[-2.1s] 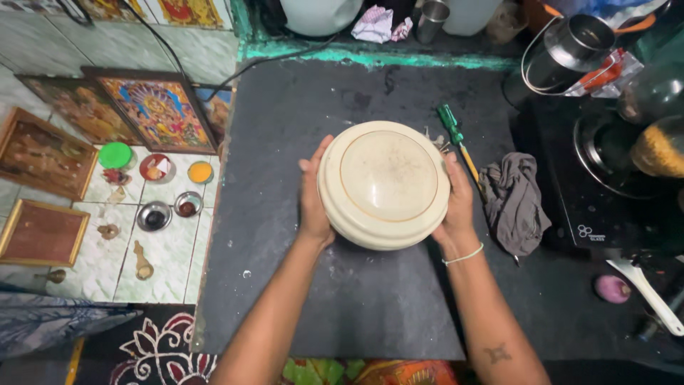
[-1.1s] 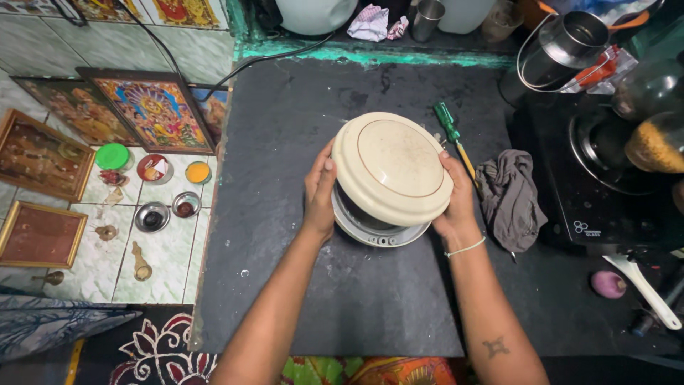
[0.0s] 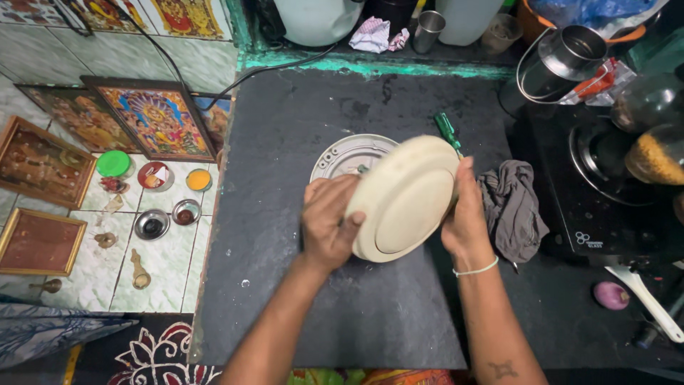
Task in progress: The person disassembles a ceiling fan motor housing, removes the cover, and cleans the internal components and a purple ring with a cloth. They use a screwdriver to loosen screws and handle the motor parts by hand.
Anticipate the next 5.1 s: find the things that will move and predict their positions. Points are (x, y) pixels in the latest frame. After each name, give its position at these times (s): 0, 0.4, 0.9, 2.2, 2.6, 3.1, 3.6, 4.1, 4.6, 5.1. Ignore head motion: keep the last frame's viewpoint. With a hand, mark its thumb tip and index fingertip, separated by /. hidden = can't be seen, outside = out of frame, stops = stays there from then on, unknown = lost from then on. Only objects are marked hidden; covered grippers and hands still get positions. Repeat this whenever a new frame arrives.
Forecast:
cream fan motor housing with copper coils: (404, 199) (450, 238) (453, 232) (398, 211) stops
round grey metal motor cover: (361, 184) (361, 184) (331, 160) (321, 129) stops
purple metal ring: hidden (440, 230) (448, 223) (397, 208) stops
left hand: (362, 213)/(363, 182) (371, 190)/(356, 158) (293, 163)/(275, 148) (364, 194)/(353, 190) (360, 199)/(349, 207) (360, 196)/(353, 188) (373, 202)/(359, 177) (359, 199)/(357, 182) (353, 195)/(341, 160) (381, 215)/(370, 212)
right hand: (470, 163)/(436, 159) (536, 164)/(475, 190) (551, 172)/(485, 192) (431, 187)/(437, 181) (429, 190)/(435, 189) (429, 187)/(434, 186) (425, 182)/(429, 182) (427, 184)/(430, 184) (423, 178)/(426, 177) (442, 172)/(444, 168)

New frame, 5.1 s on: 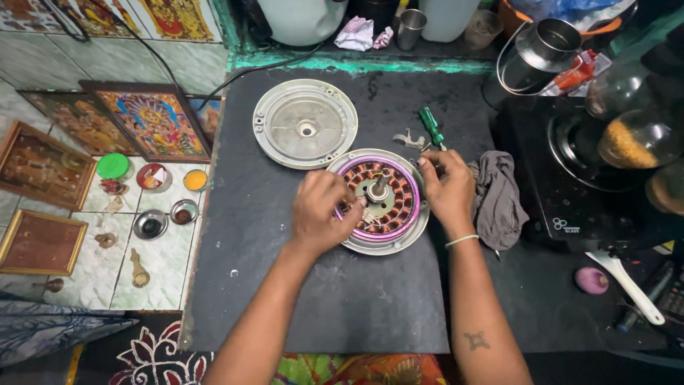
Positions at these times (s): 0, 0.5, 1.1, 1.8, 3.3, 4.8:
cream fan motor housing with copper coils: (377, 201) (374, 202) (375, 206) (374, 207) (384, 184) (389, 194)
left hand: (362, 202)/(351, 200) (401, 243)/(400, 227) (410, 243)/(404, 235) (418, 225)/(411, 231) (319, 176)/(340, 169) (340, 173)/(348, 142)
right hand: (422, 161)/(424, 158) (413, 167)/(402, 180) (418, 168)/(413, 189) (417, 173)/(407, 188) (445, 153)/(428, 157) (438, 164)/(414, 155)

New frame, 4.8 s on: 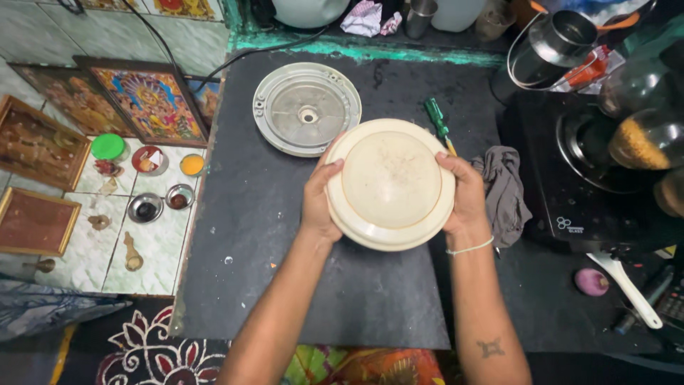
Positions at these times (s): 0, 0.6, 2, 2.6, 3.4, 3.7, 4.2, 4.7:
cream fan motor housing with copper coils: (390, 184) (390, 188) (391, 184) (377, 195) (337, 187) (340, 199) (345, 204) (366, 199)
purple metal ring: hidden hidden hidden hidden (397, 199) (421, 214) (457, 198) (462, 180)
left hand: (341, 161)/(350, 129) (337, 162)/(353, 137) (315, 165)/(354, 151) (309, 149)/(356, 152) (278, 187)/(302, 169) (286, 193)/(310, 174) (299, 193)/(321, 177) (324, 188)/(318, 167)
right hand: (441, 156)/(417, 146) (444, 157)/(420, 152) (434, 178)/(430, 140) (380, 234)/(363, 222) (401, 243)/(401, 231) (445, 259)/(437, 241) (488, 232)/(488, 218) (496, 215)/(494, 201)

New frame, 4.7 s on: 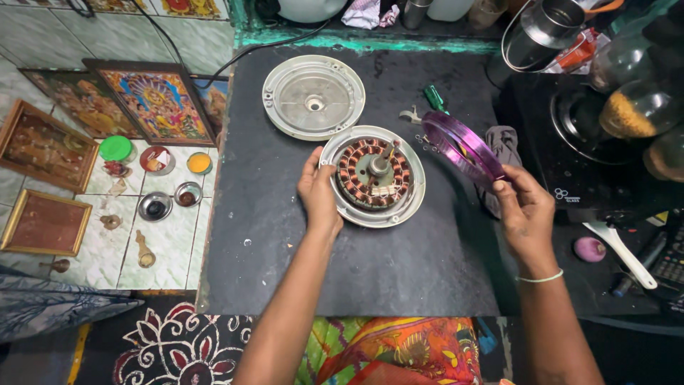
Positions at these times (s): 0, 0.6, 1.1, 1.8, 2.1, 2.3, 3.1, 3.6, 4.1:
cream fan motor housing with copper coils: (372, 176) (389, 132) (393, 125) stops
purple metal ring: (464, 151) (487, 158) (412, 191) (425, 173) (428, 183) (448, 166) (449, 165) (451, 176) (420, 183)
grey cloth: (500, 168) (500, 168) (500, 168) (473, 146) (436, 154) (459, 134) (465, 136) (481, 149) (436, 145)
left hand: (332, 166)/(325, 147) (356, 132)/(342, 115) (394, 161)/(386, 186) (407, 147)/(409, 172) (422, 164)/(419, 193) (429, 167)/(432, 191) (427, 170)/(420, 198) (418, 166)/(411, 195) (417, 169)/(410, 193)
right hand: (497, 181)/(495, 169) (525, 196)/(528, 178) (476, 181)/(479, 158) (499, 120)/(498, 115) (448, 146)/(449, 148) (489, 116)/(478, 140) (489, 127)/(482, 133) (510, 127)/(484, 142) (452, 144)/(452, 147)

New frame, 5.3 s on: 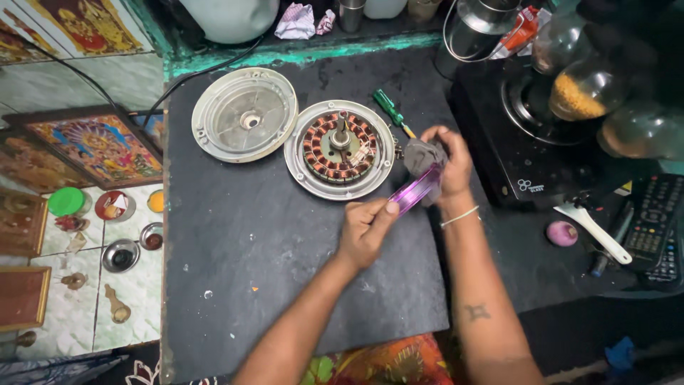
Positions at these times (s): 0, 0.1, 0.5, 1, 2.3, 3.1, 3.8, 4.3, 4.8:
purple metal ring: (414, 189) (409, 187) (379, 215) (390, 192) (385, 190) (399, 188) (390, 182) (383, 194) (389, 187)
grey cloth: (422, 165) (421, 162) (368, 181) (409, 169) (408, 175) (420, 156) (385, 143) (369, 164) (434, 181)
left hand: (393, 203)/(385, 225) (385, 200)/(379, 222) (364, 199)/(368, 222) (353, 188)/(356, 222) (347, 183)/(351, 213) (365, 190)/(360, 214) (366, 192)/(373, 218) (371, 191)/(380, 213) (358, 183)/(363, 208)
right hand: (442, 128)/(422, 141) (441, 127)/(422, 139) (377, 171)/(386, 175) (427, 126)/(409, 147) (428, 124)/(404, 152) (461, 125)/(437, 143) (415, 145)/(400, 140) (403, 182)/(389, 164) (460, 191)/(478, 152)

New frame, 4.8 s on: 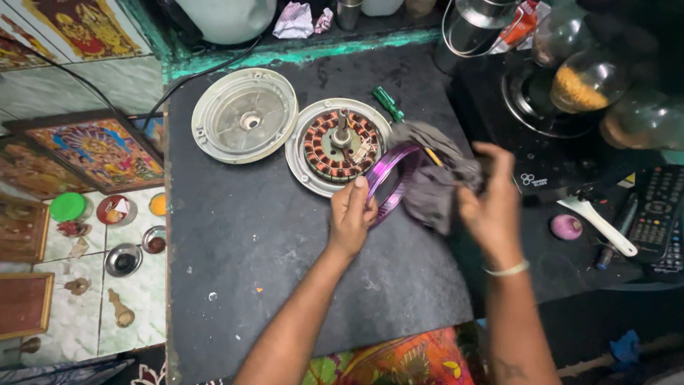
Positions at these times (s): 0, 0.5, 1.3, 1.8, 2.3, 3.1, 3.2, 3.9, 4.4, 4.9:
purple metal ring: (391, 184) (398, 184) (395, 187) (401, 183) (406, 184) (414, 186) (413, 193) (402, 205) (397, 212) (401, 222)
grey cloth: (436, 176) (446, 174) (433, 209) (449, 183) (404, 165) (424, 154) (423, 161) (478, 156) (402, 179) (418, 169)
left hand: (360, 180)/(366, 206) (364, 181)/(371, 207) (360, 180)/(367, 205) (370, 185)/(375, 211) (389, 195)/(398, 219) (393, 205)/(393, 228) (395, 207)/(394, 229) (378, 197)/(382, 221) (384, 202)/(383, 228) (391, 207)/(392, 227)
right hand: (463, 187)/(479, 147) (421, 193)/(431, 171) (423, 214)/(428, 190) (445, 182)/(438, 161) (403, 185)/(396, 169) (435, 131)/(417, 139) (433, 132)/(418, 144) (519, 113)/(498, 137) (429, 150)/(403, 168) (410, 171)/(414, 181)

